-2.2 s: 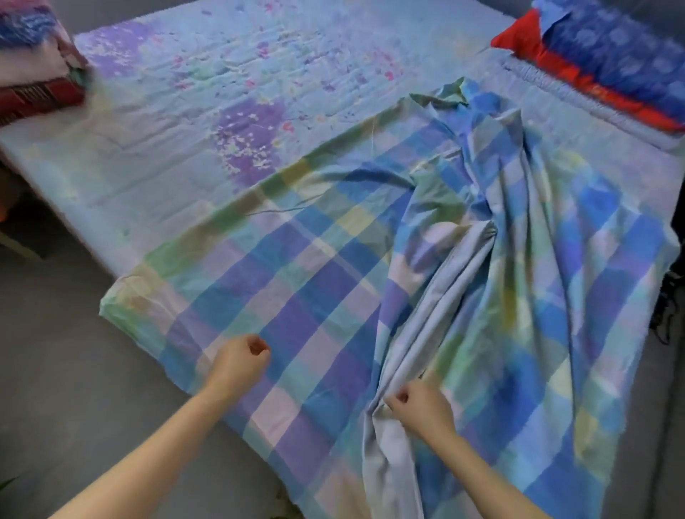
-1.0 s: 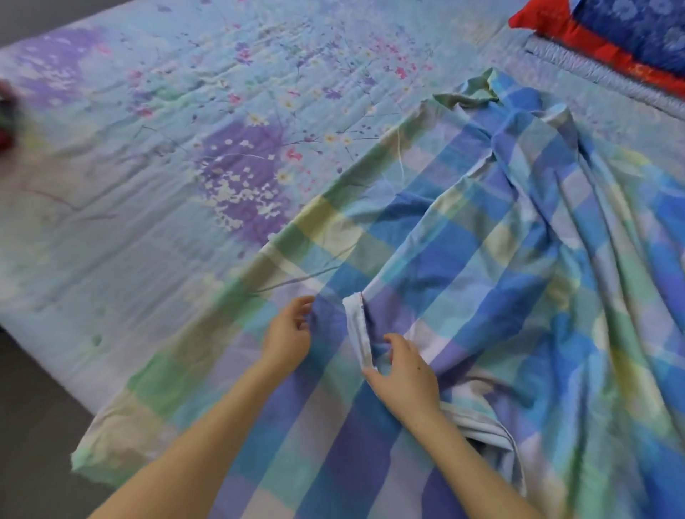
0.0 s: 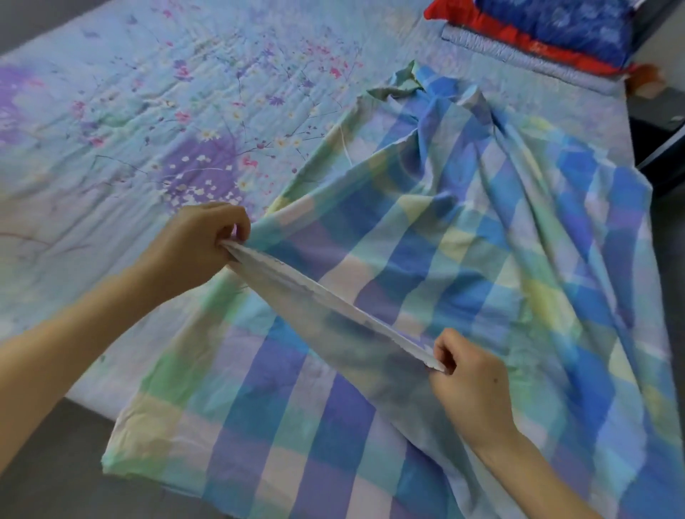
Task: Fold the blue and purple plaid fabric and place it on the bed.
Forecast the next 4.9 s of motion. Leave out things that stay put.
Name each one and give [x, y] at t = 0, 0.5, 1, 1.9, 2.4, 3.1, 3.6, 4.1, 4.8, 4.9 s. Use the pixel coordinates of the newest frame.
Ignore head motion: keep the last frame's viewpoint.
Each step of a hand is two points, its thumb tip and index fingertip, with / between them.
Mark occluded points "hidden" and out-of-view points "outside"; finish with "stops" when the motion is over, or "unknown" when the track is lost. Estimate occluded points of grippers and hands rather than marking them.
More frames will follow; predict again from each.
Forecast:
blue and purple plaid fabric: [449, 284] [419, 322] [348, 329] [219, 357] [147, 414] [195, 414] [219, 418] outside hidden hidden
left hand: [217, 243]/[246, 244] [171, 338]/[159, 329] [111, 320]/[141, 321] [109, 458]/[121, 456] [71, 490]/[58, 499] [42, 475]/[39, 504] [16, 489]/outside outside unknown
right hand: [440, 358]/[443, 366] [346, 443]/[338, 430] [268, 398]/[288, 357] [1, 454]/[11, 450] [25, 492]/[46, 494] [51, 499]/[56, 501] outside/[146, 507] outside outside outside

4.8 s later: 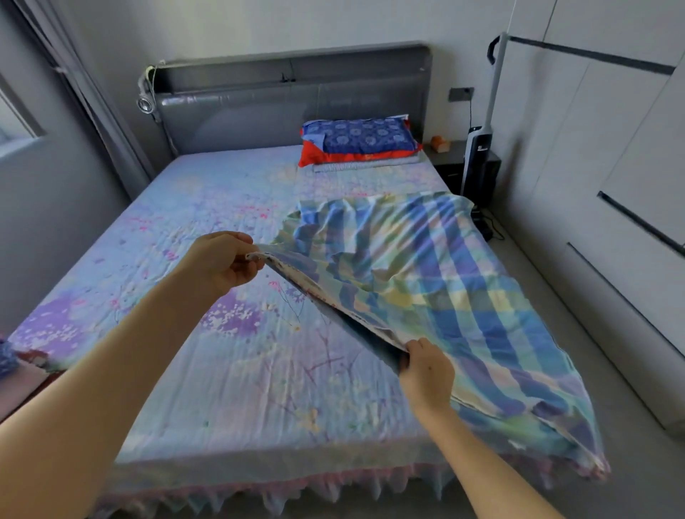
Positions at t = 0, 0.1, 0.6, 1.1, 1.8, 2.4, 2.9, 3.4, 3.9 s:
blue and purple plaid fabric: [428, 289] [429, 290] [432, 286] [412, 265] [432, 232] [427, 247] [420, 249] [406, 252] [412, 239]
left hand: [250, 256]/[250, 243] [249, 251]/[249, 239] [260, 218]/[267, 207] [198, 271]/[207, 254] [276, 177]/[282, 161] [292, 140]/[300, 130] [271, 134]/[278, 125] [211, 158]/[230, 189] [364, 286]/[375, 273]
right hand: [410, 357]/[409, 365] [431, 359]/[427, 362] [383, 378]/[409, 353] [425, 320]/[415, 319] [430, 271]/[420, 273] [386, 287]/[417, 285] [425, 290]/[425, 282] [414, 283]/[405, 274] [408, 260]/[406, 256]

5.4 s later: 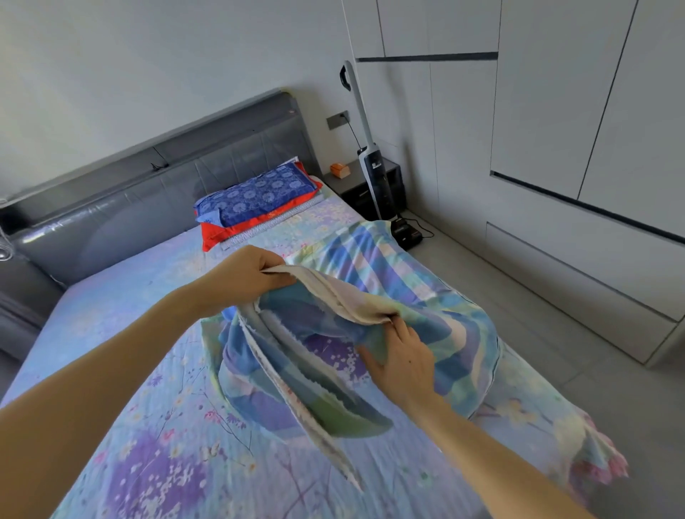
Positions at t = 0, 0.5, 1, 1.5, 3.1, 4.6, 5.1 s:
blue and purple plaid fabric: [359, 310] [333, 326] [316, 348] [304, 333] [176, 293] [211, 402] [219, 489]
left hand: [297, 270]/[285, 289] [257, 259]/[255, 281] [270, 275]/[254, 291] [215, 295]/[212, 313] outside unknown
right hand: [362, 334]/[380, 320] [382, 354]/[386, 351] [334, 365]/[360, 373] [418, 383]/[420, 362] [247, 130]/[245, 138] [358, 386]/[369, 373] outside

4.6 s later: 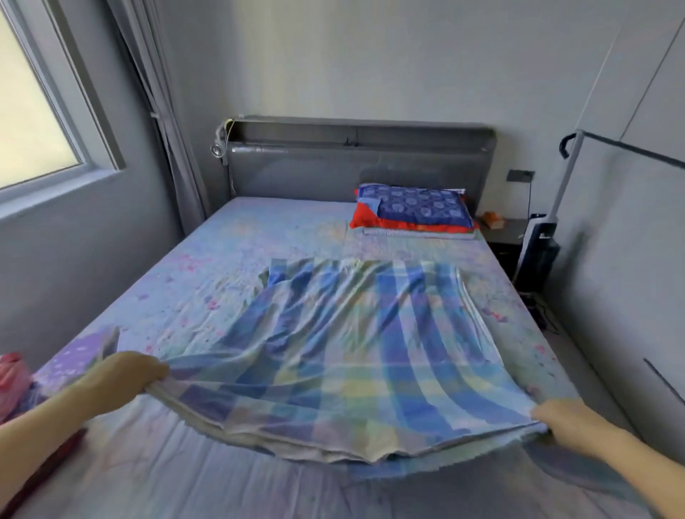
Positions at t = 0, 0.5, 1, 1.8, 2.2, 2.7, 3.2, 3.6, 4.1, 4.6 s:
blue and purple plaid fabric: [359, 358] [351, 433] [378, 459] [440, 430] [452, 443] [419, 435] [352, 410] stops
right hand: [530, 440]/[549, 437] outside outside outside outside outside outside/[522, 517] [411, 479]/[412, 486] [271, 392]/[274, 386] [272, 318]/[279, 304]

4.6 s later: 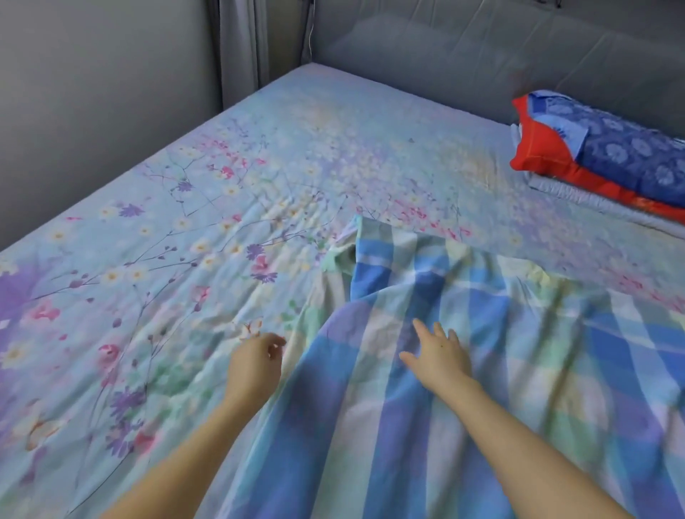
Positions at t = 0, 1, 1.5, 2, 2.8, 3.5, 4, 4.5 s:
blue and purple plaid fabric: [492, 407] [492, 407] [419, 280] [391, 259] [406, 277] [381, 262] [381, 266] [407, 279]
left hand: [272, 346]/[282, 340] [346, 190]/[355, 181] [305, 224]/[306, 213] [298, 226]/[302, 216] stops
right hand: [400, 348]/[414, 314] [407, 323]/[418, 293] [352, 205]/[367, 211] [355, 188]/[362, 192] [374, 225]/[374, 222] [338, 186]/[343, 193] [349, 194]/[351, 198] [396, 239]/[412, 230]

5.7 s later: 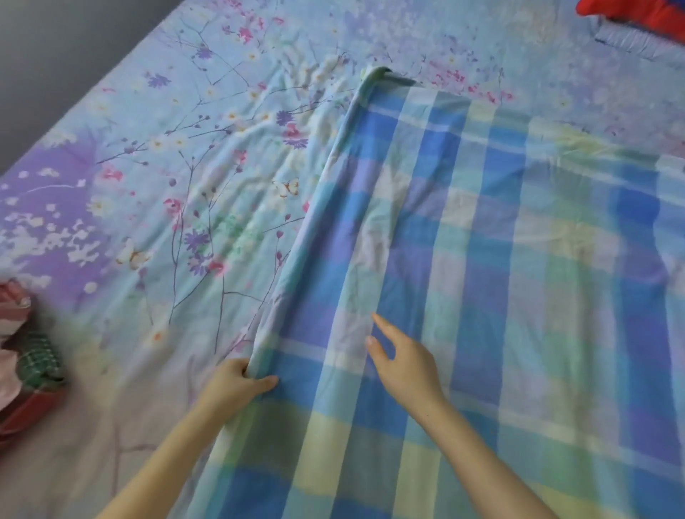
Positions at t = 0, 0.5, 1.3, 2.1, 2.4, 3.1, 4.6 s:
blue and purple plaid fabric: [492, 321] [474, 401] [448, 432] [402, 488] [388, 511] outside outside
left hand: [281, 376]/[263, 391] outside outside outside outside outside outside
right hand: [368, 339]/[371, 314] [258, 482]/[265, 502] outside outside outside outside outside

